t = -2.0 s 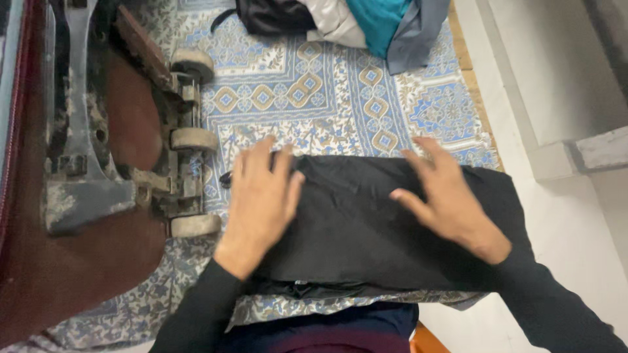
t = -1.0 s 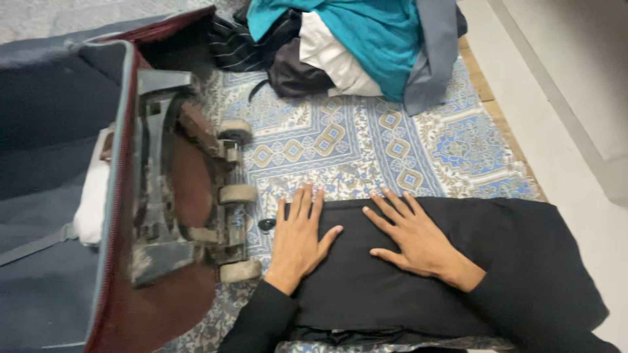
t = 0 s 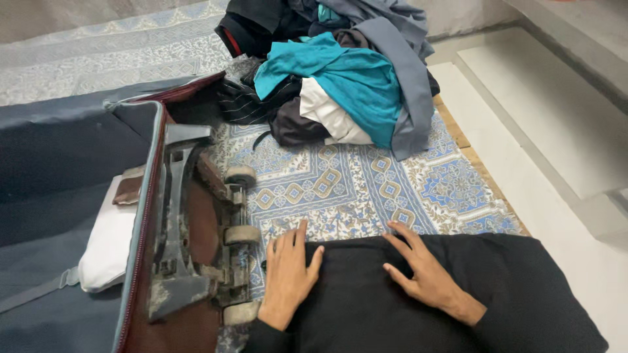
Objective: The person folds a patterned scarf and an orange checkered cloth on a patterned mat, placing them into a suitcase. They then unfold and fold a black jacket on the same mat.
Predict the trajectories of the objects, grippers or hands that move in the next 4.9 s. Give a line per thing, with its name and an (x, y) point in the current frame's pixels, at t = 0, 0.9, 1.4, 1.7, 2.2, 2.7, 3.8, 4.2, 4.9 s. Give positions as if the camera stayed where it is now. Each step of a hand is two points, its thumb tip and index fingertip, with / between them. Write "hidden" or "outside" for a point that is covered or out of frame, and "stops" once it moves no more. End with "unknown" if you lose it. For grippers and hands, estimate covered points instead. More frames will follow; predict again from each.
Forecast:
black jacket: (427, 304) (427, 304) (427, 304) (427, 304) (427, 304) (447, 257) (420, 269) (434, 257) (436, 283)
left hand: (322, 252)/(303, 219) (430, 309)/(430, 261) (549, 291)/(543, 263) (542, 286)/(535, 257) (511, 274)/(504, 270) (520, 295)/(519, 275) (482, 271)/(462, 222) (483, 285)/(465, 234) (486, 276)/(477, 234)
right hand: (384, 270)/(382, 233) (476, 261)/(485, 224) (546, 253)/(522, 244) (533, 250)/(510, 255) (519, 249)/(488, 248) (605, 263)/(589, 280) (490, 260)/(486, 233) (532, 271)/(528, 240) (556, 251)/(550, 258)

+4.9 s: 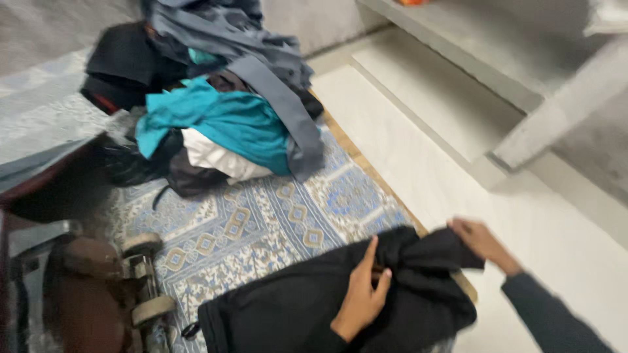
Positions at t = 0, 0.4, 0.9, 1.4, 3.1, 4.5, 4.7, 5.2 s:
black jacket: (339, 302) outside (322, 327) (328, 320) (327, 319) (323, 330) (318, 337) (326, 324)
left hand: (388, 274)/(373, 238) (408, 310)/(369, 259) outside/(296, 346) outside/(257, 352) (304, 338)/(284, 309) outside outside (211, 343)/(209, 326)
right hand: (449, 224)/(448, 229) (414, 261)/(405, 231) (388, 269)/(384, 243) (402, 302)/(399, 257) (513, 230)/(503, 227) (372, 267)/(380, 262) (377, 272)/(392, 264) (361, 314)/(363, 291)

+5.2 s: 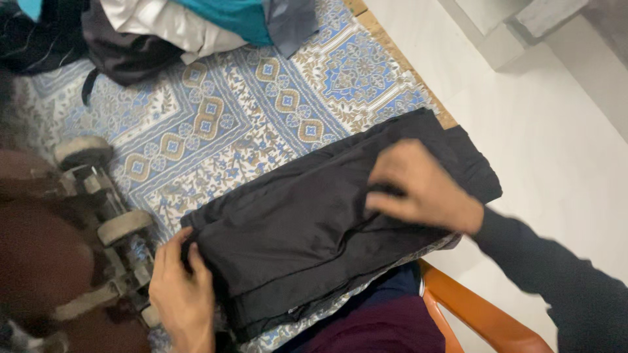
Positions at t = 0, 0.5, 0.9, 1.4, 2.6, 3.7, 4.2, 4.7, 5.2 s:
black jacket: (334, 221) (331, 220) (335, 217) (329, 233) (332, 223) (328, 232) (358, 206) stops
left hand: (192, 247)/(186, 229) (182, 245)/(173, 222) (210, 270)/(167, 252) (229, 310)/(223, 281) (427, 130)/(427, 110) (451, 113)/(455, 95) (313, 232)/(294, 196) (275, 263)/(252, 227) (284, 264)/(267, 230)
right hand: (372, 205)/(376, 179) (399, 248)/(381, 238) (392, 256)/(383, 237) (268, 274)/(238, 243) (455, 225)/(457, 214) (480, 239)/(487, 241) (394, 230)/(392, 177) (391, 197)/(389, 150) (420, 176)/(432, 133)

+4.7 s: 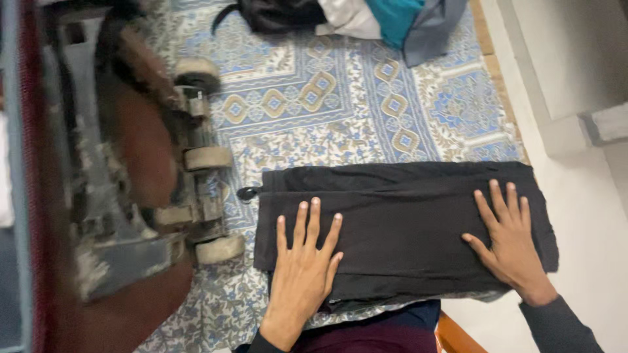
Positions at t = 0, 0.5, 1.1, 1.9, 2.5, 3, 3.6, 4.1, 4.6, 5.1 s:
black jacket: (402, 233) (402, 233) (347, 220) (370, 234) (373, 237) (375, 238) (358, 232) (394, 222) (360, 219) (391, 222)
left hand: (343, 254)/(338, 212) (339, 258)/(337, 221) (569, 217)/(568, 197) (554, 178)/(545, 169) (553, 178)/(565, 167) (547, 155)/(568, 154) (529, 175)/(510, 168) (605, 155)/(597, 136) (366, 146)/(391, 135) (419, 191)/(437, 165)
right hand: (462, 236)/(477, 192) (500, 227)/(529, 192) (545, 256)/(543, 254) (564, 275)/(579, 257) (541, 263)/(545, 261) (538, 278)/(540, 261) (520, 252)/(522, 242) outside (514, 264)/(508, 244) (582, 258)/(585, 243)

